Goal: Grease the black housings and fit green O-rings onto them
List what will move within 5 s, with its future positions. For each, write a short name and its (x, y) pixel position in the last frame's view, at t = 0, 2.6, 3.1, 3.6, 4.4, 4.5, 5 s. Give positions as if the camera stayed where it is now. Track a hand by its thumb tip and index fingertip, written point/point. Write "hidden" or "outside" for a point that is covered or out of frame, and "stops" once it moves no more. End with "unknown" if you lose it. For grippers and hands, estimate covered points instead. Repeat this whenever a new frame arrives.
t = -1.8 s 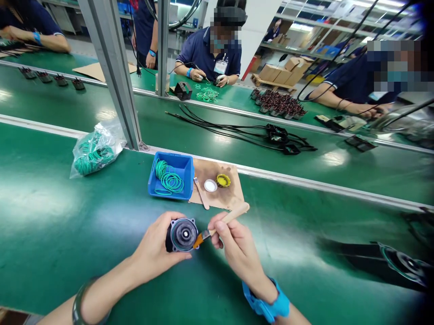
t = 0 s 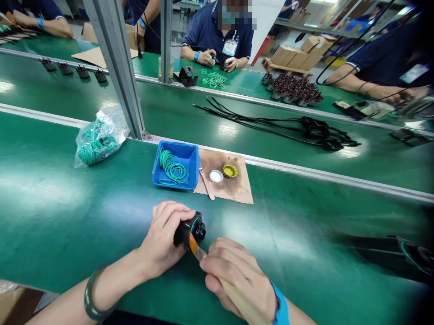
wooden-handled brush with orange bristles: (224, 284) (428, 253) (339, 233) (257, 216) (178, 163) (180, 161) (175, 209)
round black housing: (190, 230) outside hidden hidden (430, 277) stops
round black housing: hidden hidden (6, 180) (40, 194) (154, 247) stops
right hand: (209, 280)/(195, 269) (343, 240)/(395, 247) unknown

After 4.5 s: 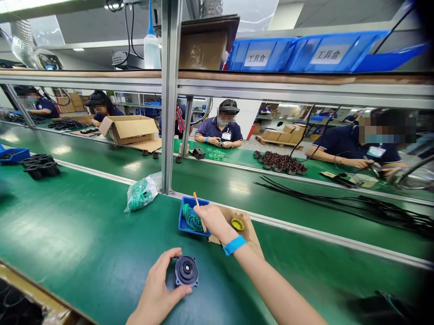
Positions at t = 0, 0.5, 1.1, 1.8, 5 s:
wooden-handled brush with orange bristles: (200, 212) (200, 245) (216, 283) (241, 264) (259, 217)
left hand: (186, 287)/(181, 253) (189, 287)/(181, 255) (189, 287)/(181, 271) (178, 282)/(177, 246) (182, 280)/(178, 254)
right hand: (200, 213)/(197, 217) (190, 255)/(196, 254) (197, 284)/(195, 270) (228, 255)/(223, 254) (250, 210)/(250, 219)

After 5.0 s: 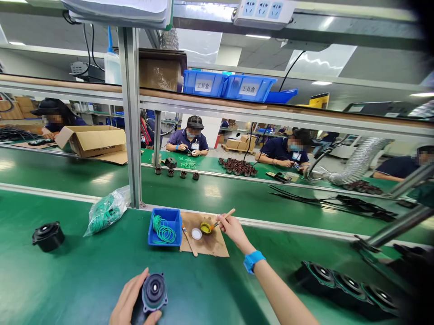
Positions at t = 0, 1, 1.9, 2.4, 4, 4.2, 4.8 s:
wooden-handled brush with orange bristles: (222, 218) (200, 254) (180, 257) (183, 263) (183, 278) (182, 268) (181, 243)
round black housing: (154, 292) (159, 295) (162, 304) (166, 305) (171, 299) (187, 295) (239, 282)
green O-ring: (155, 291) (158, 293) (163, 301) (170, 303) (173, 299) (191, 294) (245, 278)
left hand: (151, 302)/(147, 273) (157, 310)/(149, 279) (158, 322)/(153, 281) (165, 317)/(158, 287) (169, 316)/(168, 293) unknown
right hand: (215, 213)/(216, 221) (197, 242)/(194, 256) (171, 254)/(172, 272) (172, 263)/(176, 284) (174, 315)/(174, 289) unknown

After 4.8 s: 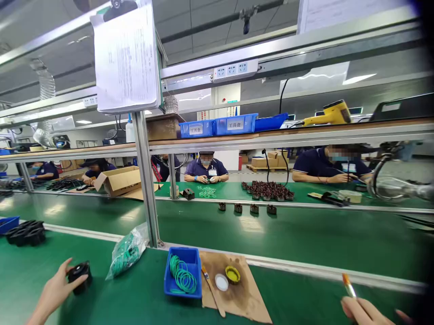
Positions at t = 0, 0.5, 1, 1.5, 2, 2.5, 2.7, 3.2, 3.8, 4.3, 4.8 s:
wooden-handled brush with orange bristles: (199, 293) (197, 269) (185, 264) (193, 317) outside outside outside outside outside outside outside
round black housing: (79, 276) outside outside outside outside outside outside outside outside outside outside
left hand: (84, 268)/(72, 258) outside/(155, 321) outside/(168, 324) outside outside outside outside outside outside outside outside

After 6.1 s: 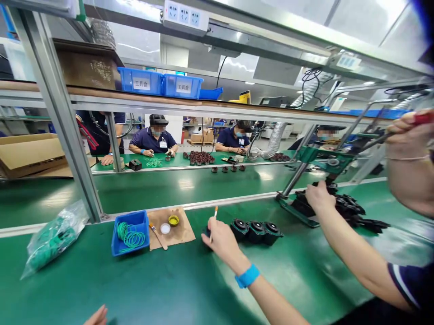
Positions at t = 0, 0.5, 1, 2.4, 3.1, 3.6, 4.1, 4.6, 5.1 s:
wooden-handled brush with orange bristles: (215, 218) (226, 208) hidden (142, 260) (142, 286) (149, 306) (155, 300) (156, 275) (151, 275)
round black housing: (211, 233) hidden hidden (220, 235) stops
round black housing: outside outside outside (113, 314) (112, 317) (113, 312) (113, 316) (118, 315) (122, 314)
green O-ring: hidden hidden hidden (128, 294) (124, 310) (124, 311) (122, 311) (125, 311) (128, 312)
right hand: (207, 234)/(208, 231) (211, 222)/(218, 222) unknown

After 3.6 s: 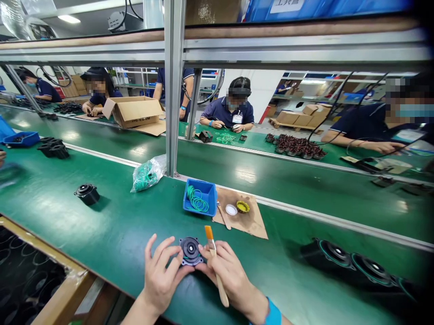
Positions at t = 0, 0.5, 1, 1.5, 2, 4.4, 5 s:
wooden-handled brush with orange bristles: (216, 265) (224, 265) (229, 247) (220, 241) (214, 234) (267, 216) (193, 182)
round black housing: (191, 251) (190, 252) (188, 251) (190, 253) (193, 260) hidden (306, 248)
round black housing: (87, 194) (87, 194) (87, 194) (87, 194) (87, 194) (86, 195) (185, 249)
green O-ring: (191, 251) (189, 250) (188, 250) (191, 252) (195, 260) hidden (313, 244)
left hand: (188, 261)/(184, 257) (186, 262)/(183, 251) (192, 266)/(186, 240) (194, 269)/(188, 242) (197, 278)/(191, 247) (97, 192)/(85, 184) (181, 259)/(177, 227)
right hand: (201, 263)/(196, 256) (211, 266)/(209, 270) (222, 241)/(215, 248) (211, 237)/(212, 250) (206, 232)/(209, 253) (247, 204)/(241, 207) (193, 192)/(193, 190)

